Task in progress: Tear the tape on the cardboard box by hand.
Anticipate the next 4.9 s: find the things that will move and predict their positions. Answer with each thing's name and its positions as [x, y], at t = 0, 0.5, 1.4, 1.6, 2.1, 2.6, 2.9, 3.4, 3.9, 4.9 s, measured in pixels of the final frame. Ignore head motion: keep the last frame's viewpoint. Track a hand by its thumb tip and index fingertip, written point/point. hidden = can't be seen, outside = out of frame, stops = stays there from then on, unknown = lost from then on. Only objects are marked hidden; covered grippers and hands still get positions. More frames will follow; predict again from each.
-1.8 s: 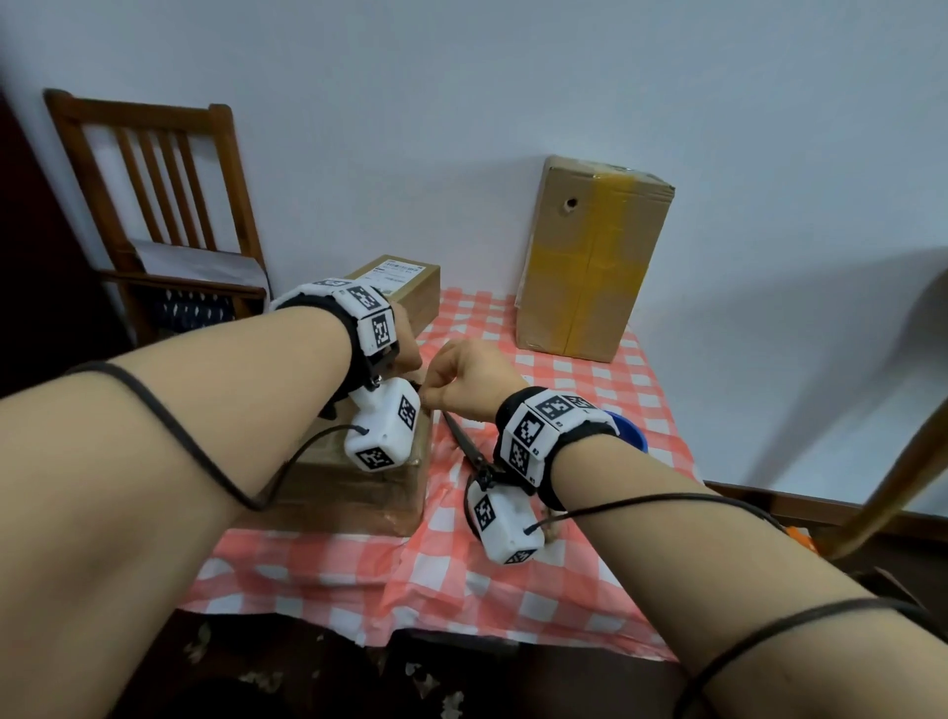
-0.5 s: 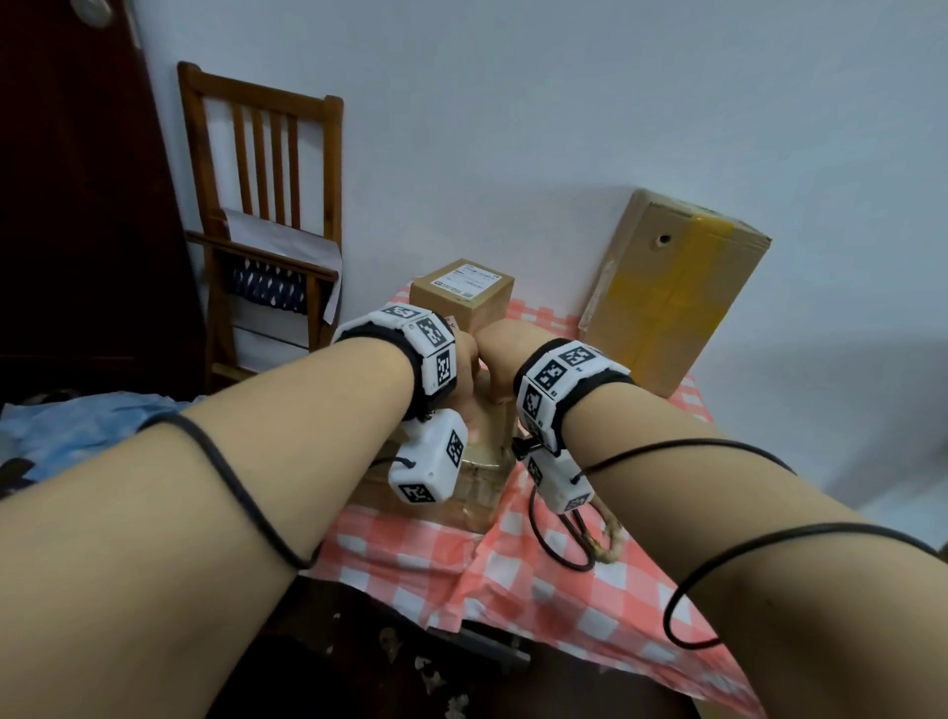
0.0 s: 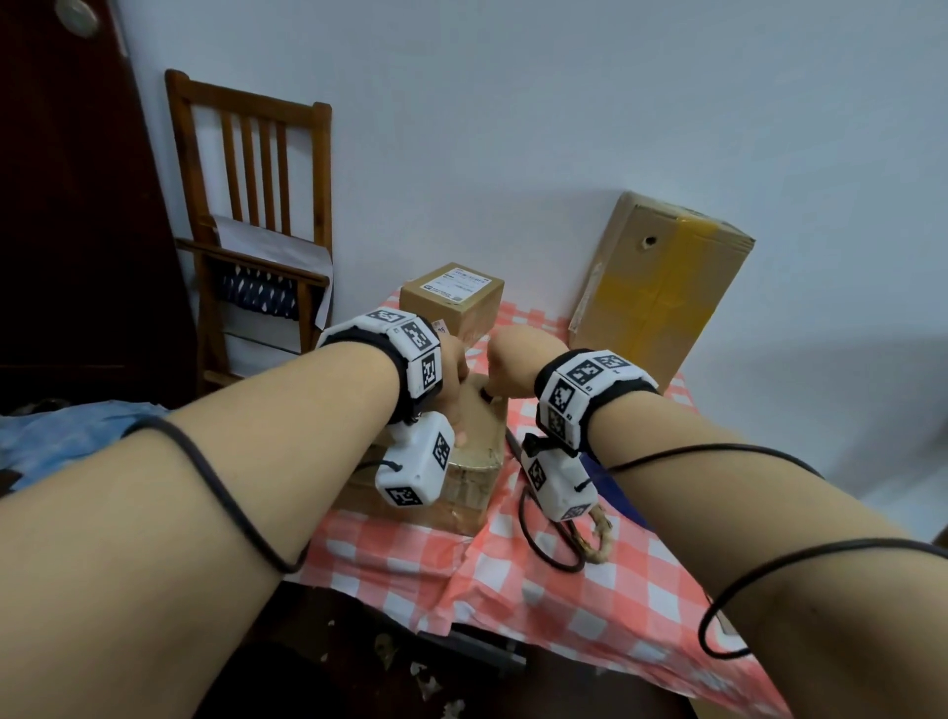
left hand: [459, 419]/[451, 378] [464, 433]/[455, 383] [467, 440]/[454, 390] [467, 438]/[454, 379] [468, 441]/[464, 377] [467, 441]/[461, 376] [468, 434]/[469, 363] [466, 447]/[482, 388] [468, 441]/[482, 387] [477, 426]/[479, 412]
right hand: [487, 387]/[509, 385] [481, 383]/[501, 391] [484, 400]/[492, 404] [476, 396]/[496, 391] [473, 379]/[497, 394] [483, 381]/[493, 392] [502, 382]/[498, 385] [493, 392]/[499, 396] [495, 393]/[497, 396] [551, 377]/[552, 385]

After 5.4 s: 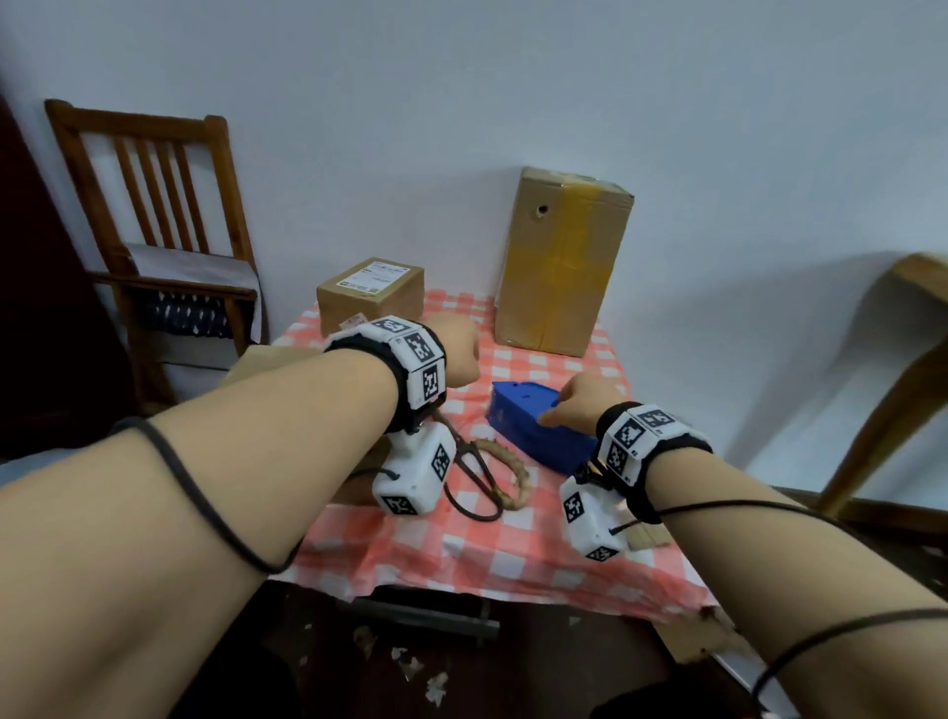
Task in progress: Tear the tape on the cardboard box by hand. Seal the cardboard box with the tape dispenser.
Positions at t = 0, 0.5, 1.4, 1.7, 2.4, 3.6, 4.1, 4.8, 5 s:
blue tape dispenser: [536, 424] [553, 398] [561, 370] [558, 376] [563, 373] [560, 381] [558, 390] [533, 410] [533, 410]
strip of clear tape: hidden hidden hidden hidden hidden [480, 335] [478, 319] [466, 331] [460, 333]
left hand: [462, 366]/[467, 366] [477, 364]/[491, 376] [501, 320]/[512, 353] [470, 264]/[488, 334] [491, 346]/[481, 347] [463, 319]/[459, 319] [470, 301]/[472, 314] [473, 321]/[463, 329] [428, 308]/[454, 318]
right hand: [541, 420]/[560, 415] [553, 406]/[563, 412] [566, 307]/[555, 352] [564, 311]/[556, 356] [564, 302]/[576, 356] [554, 323]/[594, 375] [571, 401]/[575, 409] [479, 334]/[476, 346] [478, 337]/[485, 346]

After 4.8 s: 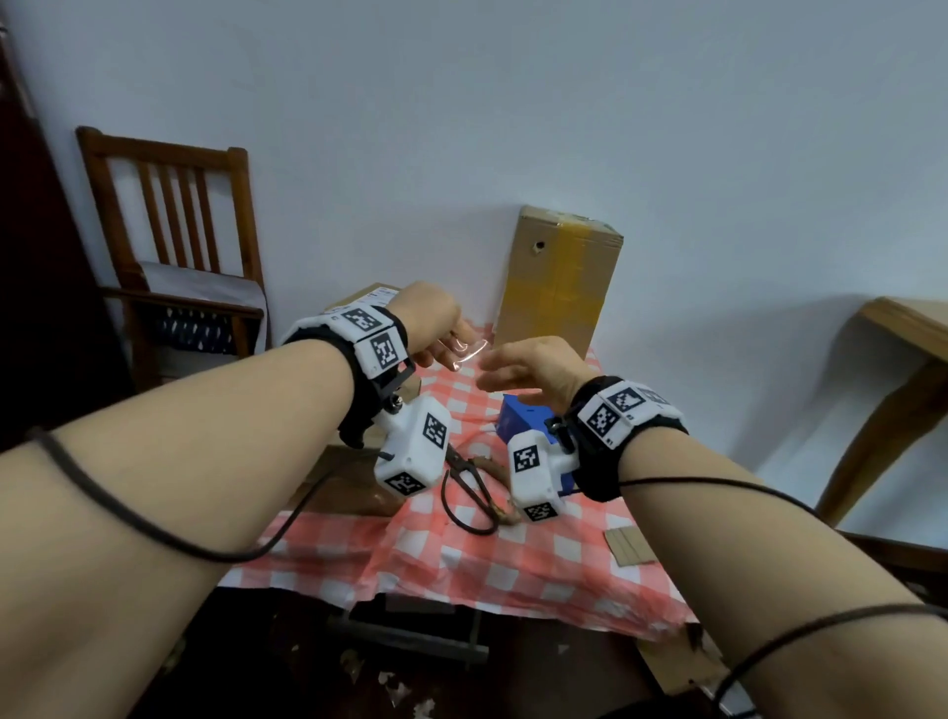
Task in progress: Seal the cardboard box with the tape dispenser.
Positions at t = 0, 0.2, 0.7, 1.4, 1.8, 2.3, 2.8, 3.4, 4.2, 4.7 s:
strip of clear tape: [470, 353] [464, 354] [408, 346] [387, 375] [390, 382] [395, 387] [400, 388] hidden hidden hidden
left hand: [476, 344]/[466, 351] [435, 331]/[458, 341] [343, 306]/[346, 295] [346, 377]/[357, 374] [370, 373]/[386, 366] [424, 424]/[376, 379] [425, 425]/[378, 369] [419, 425]/[381, 373] [422, 428]/[392, 336] [422, 431]/[398, 365]
right hand: [481, 356]/[477, 367] [480, 359]/[486, 367] [480, 368]/[488, 373] [409, 378]/[417, 377] [401, 388]/[411, 388] [399, 390]/[414, 389] [406, 395]/[418, 392] [406, 390]/[433, 392] [397, 380]/[427, 391] [438, 388]/[428, 397]

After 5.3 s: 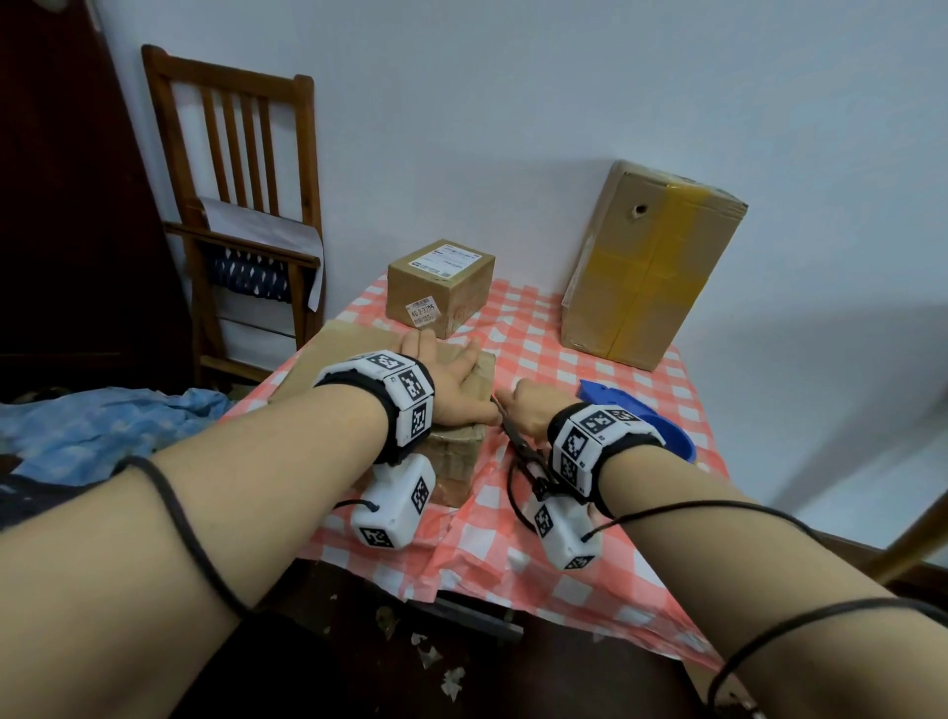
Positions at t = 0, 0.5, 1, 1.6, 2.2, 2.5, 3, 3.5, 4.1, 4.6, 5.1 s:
left hand: [498, 417]/[474, 340] [482, 469]/[455, 349] [460, 481]/[447, 338] [458, 480]/[446, 341] [457, 478]/[452, 341] [455, 479]/[453, 344] [456, 482]/[442, 347] [455, 480]/[445, 324] stops
right hand: [508, 397]/[508, 407] [487, 410]/[477, 383] [488, 425]/[458, 348] [487, 425]/[456, 351] [470, 369]/[482, 401] [461, 364]/[487, 398] [450, 352]/[481, 386] [479, 351]/[487, 358] [463, 367]/[480, 374] [479, 346]/[484, 374] [456, 349]/[480, 373]

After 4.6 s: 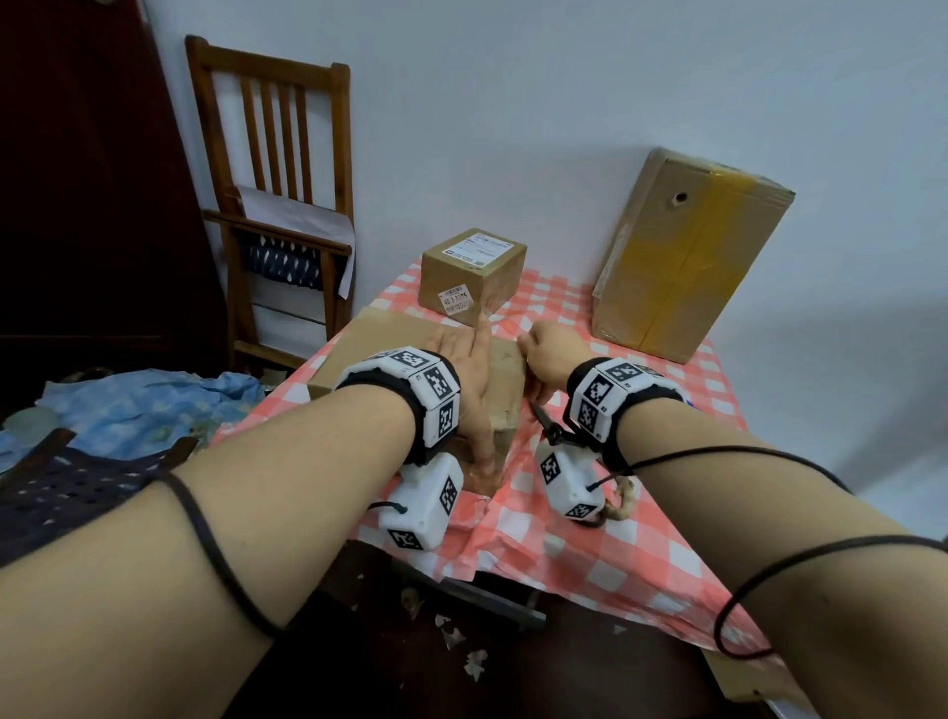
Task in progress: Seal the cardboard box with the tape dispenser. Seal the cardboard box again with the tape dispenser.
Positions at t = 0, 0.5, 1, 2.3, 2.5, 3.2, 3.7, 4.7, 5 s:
blue tape dispenser: [697, 419] [697, 419] [697, 419] [697, 419] [697, 419] [697, 419] [697, 419] [797, 410] [803, 417]
left hand: [493, 467]/[477, 308] [495, 469]/[478, 310] [491, 469]/[476, 311] [493, 468]/[478, 309] [492, 466]/[477, 310] [494, 464]/[477, 315] [511, 466]/[526, 348] [613, 337]/[619, 359] [646, 328]/[635, 404]
right hand: [516, 333]/[521, 361] [494, 336]/[516, 360] [512, 350]/[517, 361] [479, 348]/[505, 347] [482, 337]/[510, 355] [528, 342]/[515, 361] [610, 393]/[599, 368] [748, 362]/[742, 368] [746, 342]/[741, 375]

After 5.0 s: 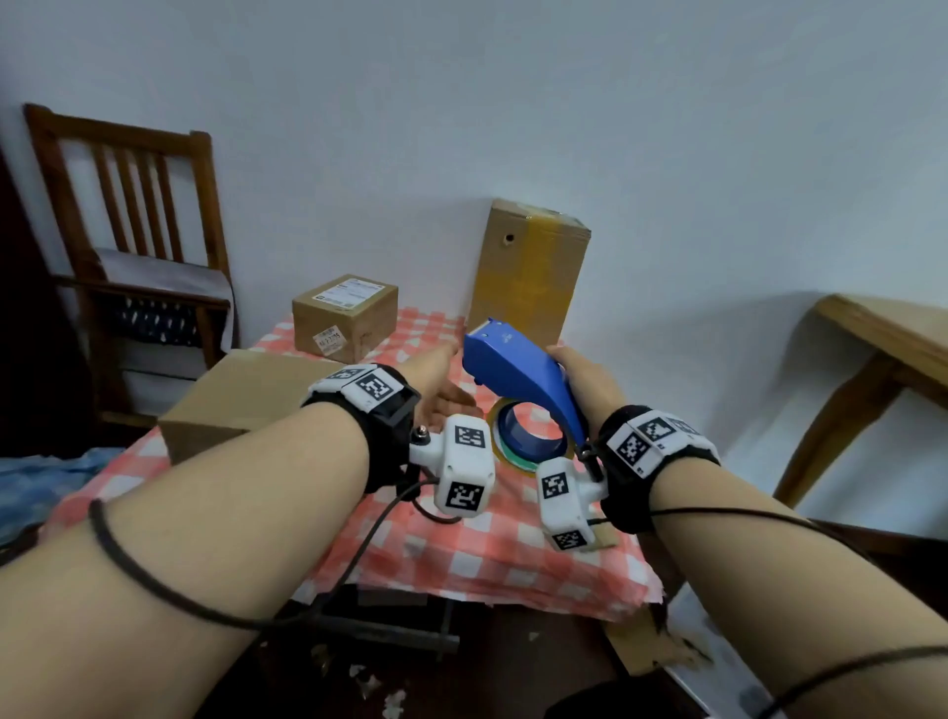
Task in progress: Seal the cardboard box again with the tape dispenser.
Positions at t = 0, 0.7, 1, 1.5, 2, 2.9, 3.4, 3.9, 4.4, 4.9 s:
flat brown cardboard box: [255, 411] [255, 411] [255, 411] [255, 411] [255, 411] [255, 411] [255, 411] [284, 432] [292, 408] [317, 400]
blue tape dispenser: [523, 388] [514, 388] [522, 386] [523, 376] [502, 388] [460, 412] stops
strip of clear tape: hidden hidden [427, 355] [423, 342] [410, 337] [384, 328] [375, 338] [402, 312] [391, 307] [348, 332]
left hand: [467, 344]/[467, 408] [444, 346]/[440, 363] [421, 321]/[421, 340] [411, 309]/[408, 325] [449, 304]/[428, 317] [357, 305]/[380, 324] [336, 312]/[351, 325] [369, 387]/[343, 375] [316, 441]/[333, 393] [313, 334]/[332, 367]
right hand: [540, 346]/[542, 372] [522, 327]/[543, 370] [525, 330]/[550, 381] [526, 328]/[548, 380] [508, 346]/[540, 385] [467, 358]/[469, 363] [394, 367]/[399, 371] [440, 336]/[438, 339] [393, 390]/[393, 310] [398, 338]/[382, 343]

